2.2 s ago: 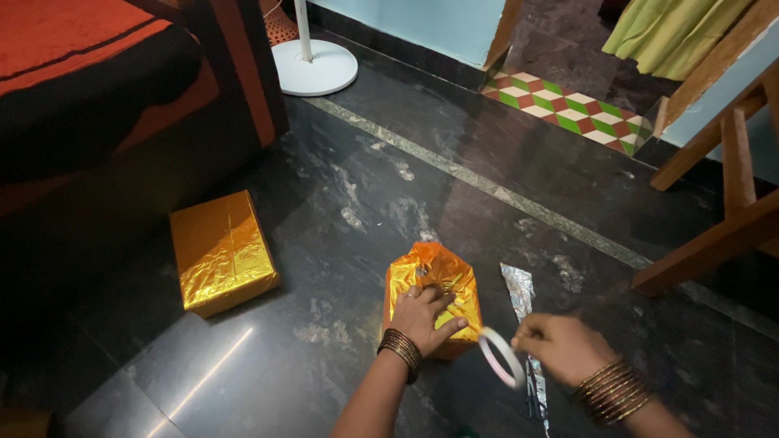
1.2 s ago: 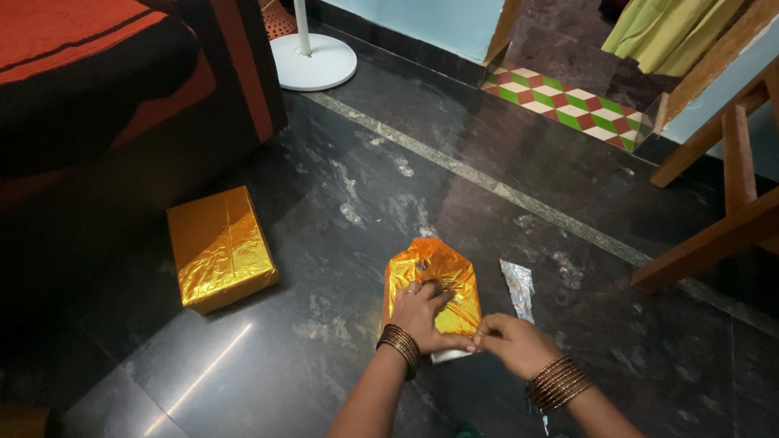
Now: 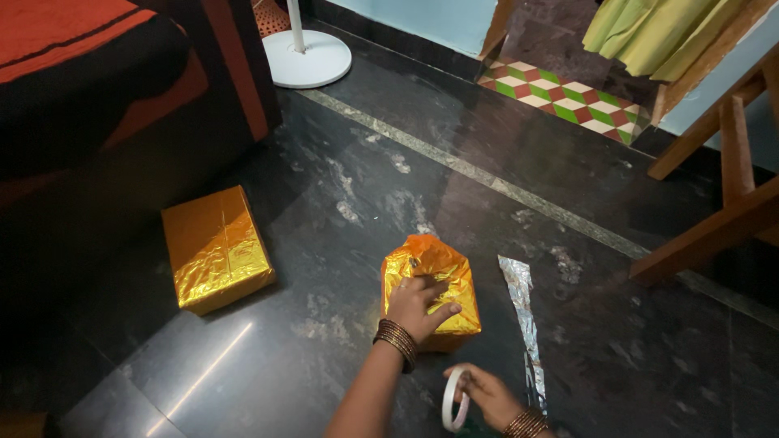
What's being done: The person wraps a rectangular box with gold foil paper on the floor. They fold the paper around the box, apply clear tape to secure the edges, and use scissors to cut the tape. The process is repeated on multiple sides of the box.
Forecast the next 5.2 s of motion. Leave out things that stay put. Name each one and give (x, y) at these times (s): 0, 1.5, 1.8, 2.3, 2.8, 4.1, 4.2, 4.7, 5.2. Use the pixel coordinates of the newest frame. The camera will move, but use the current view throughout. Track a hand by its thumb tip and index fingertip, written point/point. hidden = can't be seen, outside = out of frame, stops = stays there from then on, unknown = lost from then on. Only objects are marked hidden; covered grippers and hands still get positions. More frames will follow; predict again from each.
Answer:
roll of clear tape: (454, 399) (460, 403) (460, 403) (460, 403) (460, 403) (460, 403) (460, 403) (458, 401) (482, 362)
left hand: (460, 311)/(446, 286) (459, 325)/(446, 287) (464, 327)/(446, 287) (450, 326)/(444, 269) (445, 305)/(445, 270) (443, 321)/(450, 269) (441, 324)/(449, 271) (428, 326)/(449, 294) (446, 306)/(446, 300)
right hand: (461, 377)/(448, 375) (480, 311)/(469, 313) (481, 308)/(466, 306) (452, 295)/(453, 279) (450, 298)/(450, 281) (454, 284)/(471, 263) (467, 284)/(482, 269) (465, 396)/(477, 379) (483, 348)/(475, 338)

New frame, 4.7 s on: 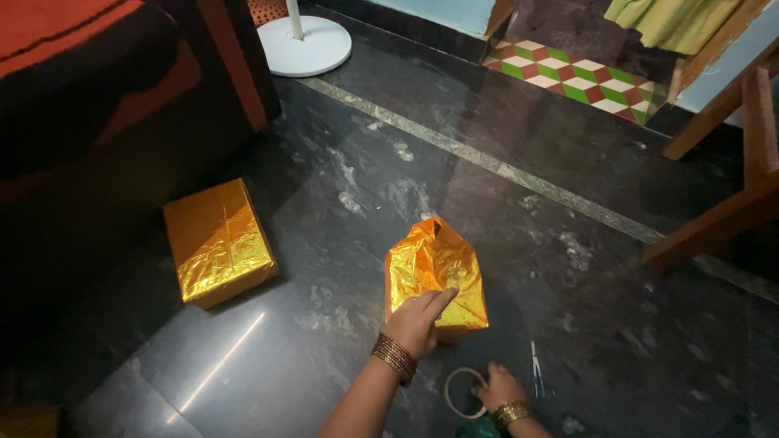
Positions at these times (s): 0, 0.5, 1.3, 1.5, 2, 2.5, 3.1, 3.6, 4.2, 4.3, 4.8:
roll of clear tape: (466, 393) (490, 356) (469, 312) (468, 315) (469, 312) (474, 325) (483, 339) (475, 332) (475, 325) (477, 327) (480, 332)
left hand: (433, 320)/(454, 287) (452, 300)/(452, 294) (478, 343)/(466, 262) (468, 349)/(469, 268) (473, 346)/(469, 262) (461, 343)/(488, 285) (469, 357)/(499, 301) (465, 359)/(489, 298) (492, 361)/(488, 290) (492, 361)/(488, 289) (478, 364)/(499, 302)
right hand: (474, 388)/(486, 371) (491, 341)/(483, 331) (496, 296)/(495, 271) (478, 335)/(478, 278) (475, 341)/(489, 286) (503, 315)/(498, 299) (508, 320)/(505, 308) (500, 319)/(501, 307) (509, 314)/(495, 303) (500, 327)/(497, 307) (512, 315)/(504, 313)

